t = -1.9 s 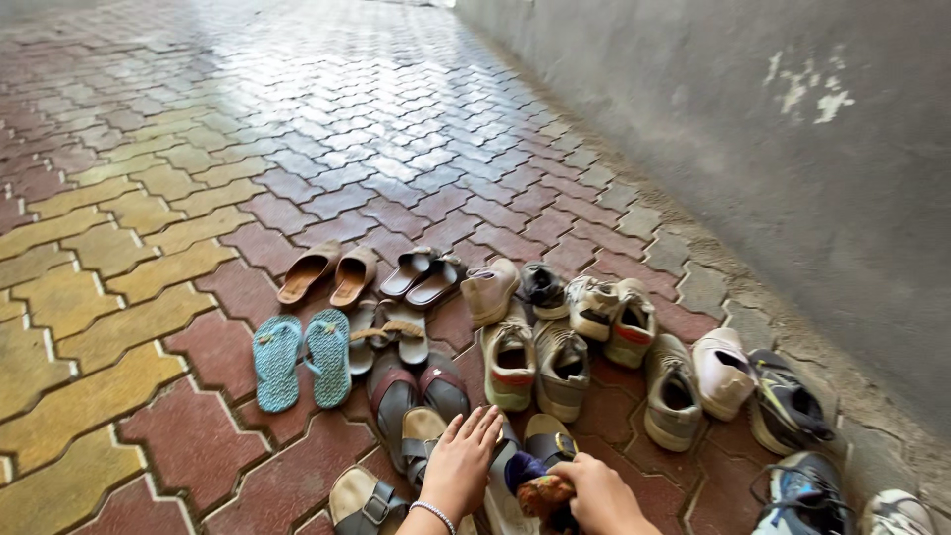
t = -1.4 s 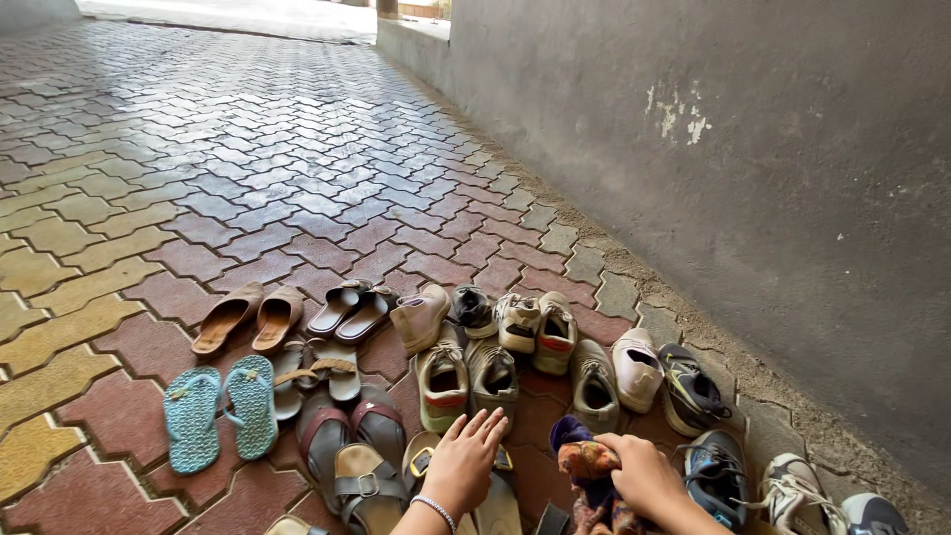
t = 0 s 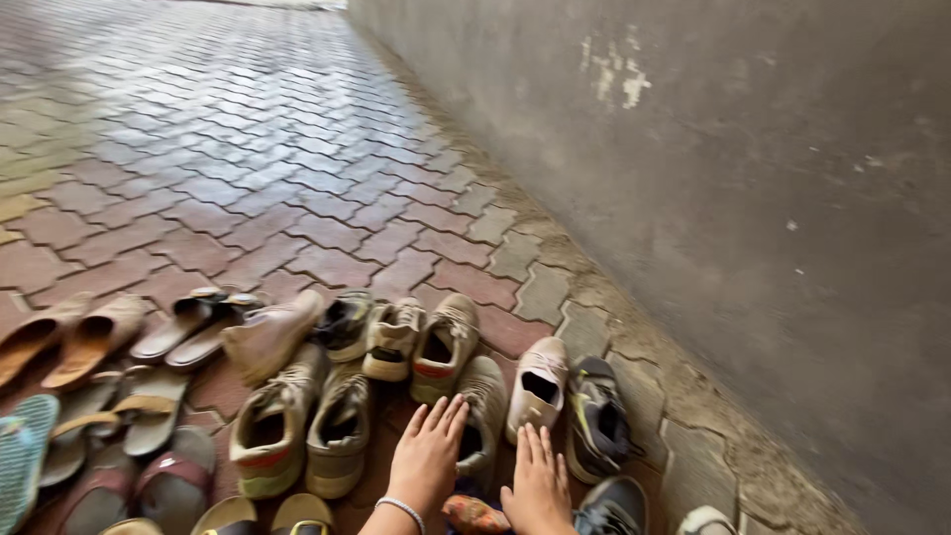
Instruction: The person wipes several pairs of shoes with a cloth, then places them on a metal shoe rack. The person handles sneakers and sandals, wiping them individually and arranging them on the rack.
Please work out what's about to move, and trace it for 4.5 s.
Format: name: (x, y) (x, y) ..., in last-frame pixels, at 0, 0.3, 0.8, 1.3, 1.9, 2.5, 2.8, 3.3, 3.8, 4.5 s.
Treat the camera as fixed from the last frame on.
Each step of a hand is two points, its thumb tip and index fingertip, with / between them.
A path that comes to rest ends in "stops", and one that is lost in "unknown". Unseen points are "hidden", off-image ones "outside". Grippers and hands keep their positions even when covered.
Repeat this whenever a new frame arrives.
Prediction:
grey and blue sneaker: outside outside outside outside outside outside outside (748, 533) (583, 442) (511, 417)
left hand: (450, 454)/(464, 398) (487, 478)/(501, 413) (517, 491)/(533, 433) (566, 524)/(580, 453) outside/(643, 495) outside/(613, 482) outside/(593, 470) (547, 500)/(574, 436) (518, 467)/(555, 391) (478, 488)/(496, 463)
right hand: (506, 491)/(527, 429) (523, 503)/(550, 441) (556, 512)/(603, 470) outside outside outside outside outside (600, 502)/(603, 458) (490, 503)/(509, 480)

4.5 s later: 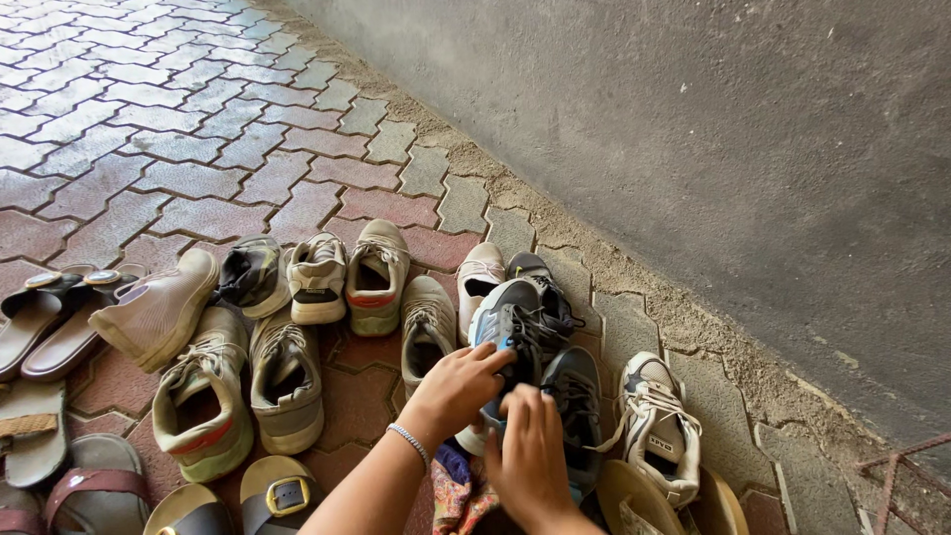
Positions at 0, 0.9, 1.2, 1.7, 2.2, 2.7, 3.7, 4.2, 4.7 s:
purple and orange patterned cloth: (458, 487) (469, 460) (502, 445) (542, 461) (537, 462) (654, 525) outside outside outside
grey and blue sneaker: (505, 349) (491, 355) (488, 352) (510, 357) (518, 350) (608, 358) outside outside outside
grey and blue sneaker: (574, 419) (574, 419) (574, 419) (575, 406) (578, 387) (682, 388) outside outside outside
left hand: (476, 424)/(487, 395) (454, 406)/(468, 386) (451, 405)/(471, 385) (491, 423)/(504, 422) (488, 417)/(516, 412) (566, 418)/(609, 416) outside outside outside
right hand: (492, 434)/(506, 408) (492, 502)/(491, 472) (535, 442)/(543, 433) (559, 505)/(565, 463) (585, 483)/(573, 452) (684, 499)/(671, 465) outside outside outside

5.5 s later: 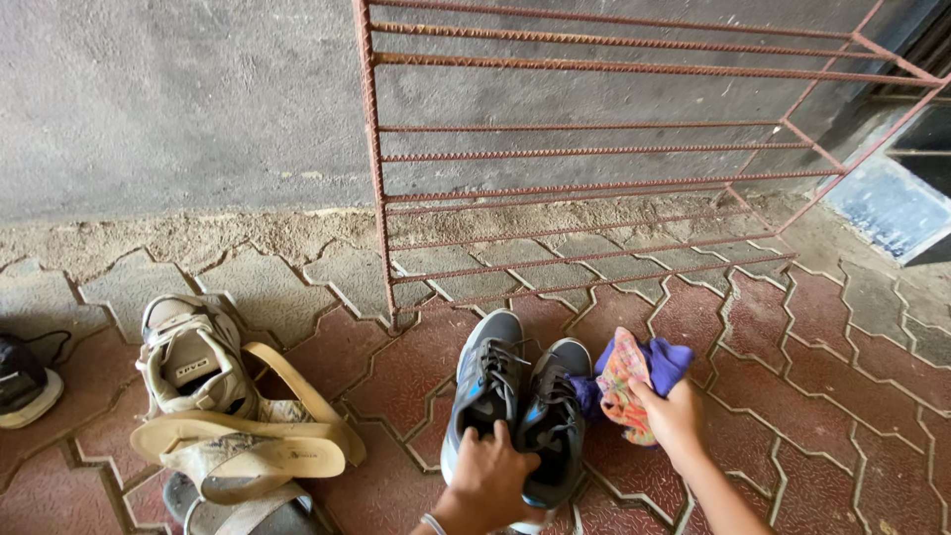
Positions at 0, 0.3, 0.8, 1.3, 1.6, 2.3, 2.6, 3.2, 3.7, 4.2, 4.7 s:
purple and orange patterned cloth: (630, 380) (613, 380) (589, 358) (589, 376) (576, 471) (576, 461) (537, 392) (575, 373) (502, 347) (489, 329) (513, 327)
grey and blue sneaker: (487, 386) (487, 386) (486, 381) (488, 378) (489, 377) (491, 379) (481, 379) (484, 379) (470, 401) (478, 394) (496, 397)
grey and blue sneaker: (553, 424) (534, 431) (531, 417) (538, 414) (544, 408) (543, 414) (528, 437) (530, 432) (525, 427) (525, 411) (528, 410)
left hand: (544, 527)/(525, 470) (490, 512)/(500, 466) (478, 488)/(493, 474) (486, 497)/(495, 469) (484, 510)/(493, 472) (481, 500)/(495, 479) (483, 512)/(502, 481) (494, 517)/(508, 482) (490, 501)/(507, 487) (491, 484)/(509, 483) (506, 475)/(513, 483)
right hand: (632, 380)/(646, 378) (610, 387)/(613, 385) (592, 379)/(590, 369) (604, 410)/(592, 381) (573, 482)/(571, 436) (586, 441)/(588, 415) (546, 426)/(519, 417) (582, 397)/(561, 385) (525, 383)/(482, 357) (509, 354)/(491, 339) (522, 333)/(499, 328)

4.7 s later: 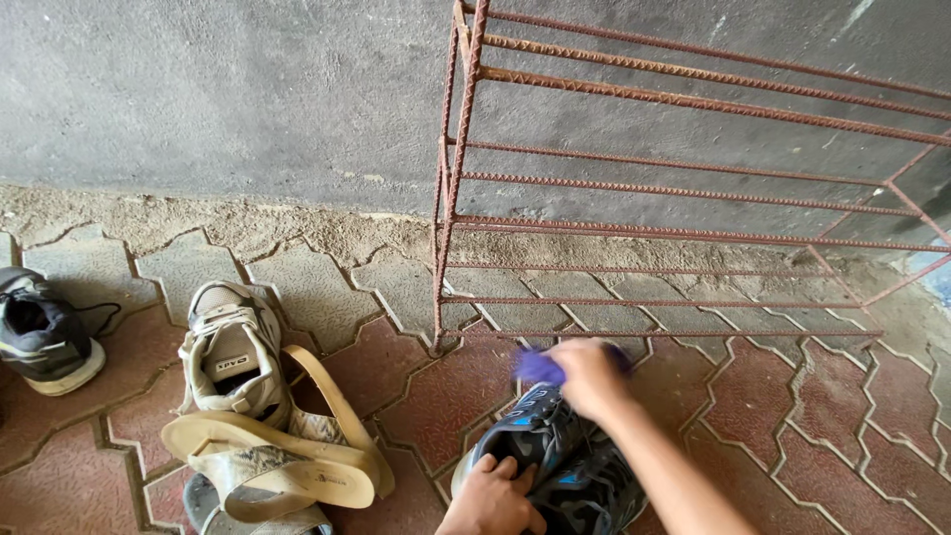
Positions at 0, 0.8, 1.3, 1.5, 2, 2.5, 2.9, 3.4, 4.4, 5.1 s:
purple and orange patterned cloth: (559, 364) (560, 399) (613, 373) (597, 362) (485, 477) (486, 464) (581, 407) (688, 425) (622, 439) (656, 436)
grey and blue sneaker: (528, 435) (503, 442) (539, 427) (528, 427) (507, 398) (511, 398) (509, 418) (524, 419) (515, 414) (512, 415)
grey and blue sneaker: (588, 487) (589, 487) (608, 521) (608, 521) (608, 521) (608, 521) (608, 521) (608, 521) (587, 531) (601, 522)
left hand: (530, 526)/outside (524, 528)/(531, 532) (493, 485)/(509, 456) (484, 476)/(495, 447) (458, 445)/(468, 423) (451, 448)/(467, 427) (479, 474)/(483, 422) (488, 505)/(528, 480) (539, 511)/(524, 477) (542, 513)/(526, 481)
right hand: (567, 373)/(543, 363) (580, 446)/(541, 418) (623, 401)/(616, 378) (609, 389)/(601, 371) (488, 490)/(480, 458) (476, 500)/(454, 453) (597, 434)/(578, 417) (676, 429)/(657, 415) (626, 484)/(616, 437) (658, 497)/(653, 444)

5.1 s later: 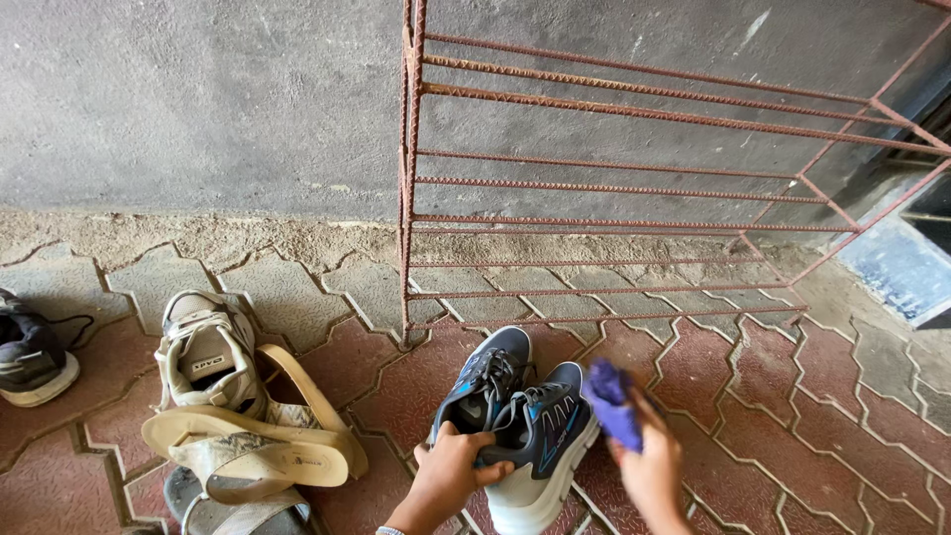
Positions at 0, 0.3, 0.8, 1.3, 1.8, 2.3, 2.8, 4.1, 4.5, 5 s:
purple and orange patterned cloth: (614, 404) (582, 421) (570, 415) (533, 347) (549, 345) (522, 362) (546, 384) (681, 465) stops
grey and blue sneaker: (481, 391) (489, 391) (485, 390) (482, 395) (488, 413) (477, 420) (485, 411) (490, 390) (491, 393) (486, 402)
grey and blue sneaker: (541, 443) (534, 454) (537, 464) (550, 455) (560, 451) (553, 454) (554, 461) (550, 459) (554, 457) (547, 449)
left hand: (511, 474)/(497, 449) (517, 479)/(505, 454) (504, 522)/(500, 478) (502, 525)/(496, 485) (510, 487)/(514, 487) (505, 491)/(514, 490) (508, 506)/(515, 491) (484, 519)/(498, 433) (464, 454)/(467, 451) (459, 466)/(460, 469)
right hand: (618, 458)/(612, 412) (595, 471)/(578, 428) (582, 443)/(559, 427) (549, 373)/(543, 352) (556, 354)/(537, 355) (555, 400)/(501, 384) (568, 405)/(546, 390) (596, 467)/(605, 436) (476, 521)/(515, 484) (486, 492)/(493, 482)

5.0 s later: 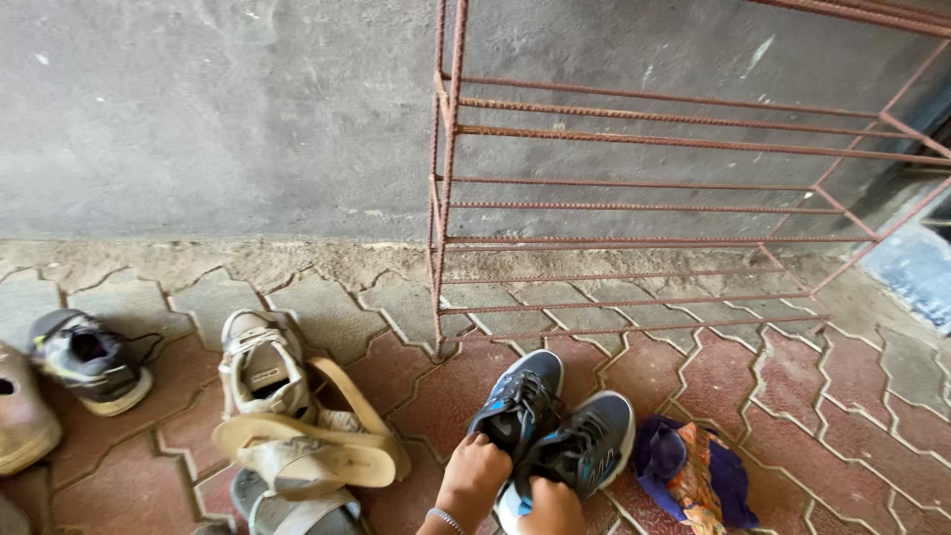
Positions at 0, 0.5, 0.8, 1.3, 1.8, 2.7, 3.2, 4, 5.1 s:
grey and blue sneaker: (514, 412) (491, 413) (483, 394) (519, 311) outside outside hidden outside outside
grey and blue sneaker: (574, 456) (550, 443) (551, 427) (639, 388) (905, 220) outside outside outside outside
left hand: (491, 471)/(492, 474) (487, 479)/(492, 475) (484, 482)/(492, 474) (527, 501)/(545, 473) unknown
right hand: (516, 496)/(523, 487) (537, 506)/(526, 483) (541, 514)/(529, 483) outside/(638, 476) outside unknown

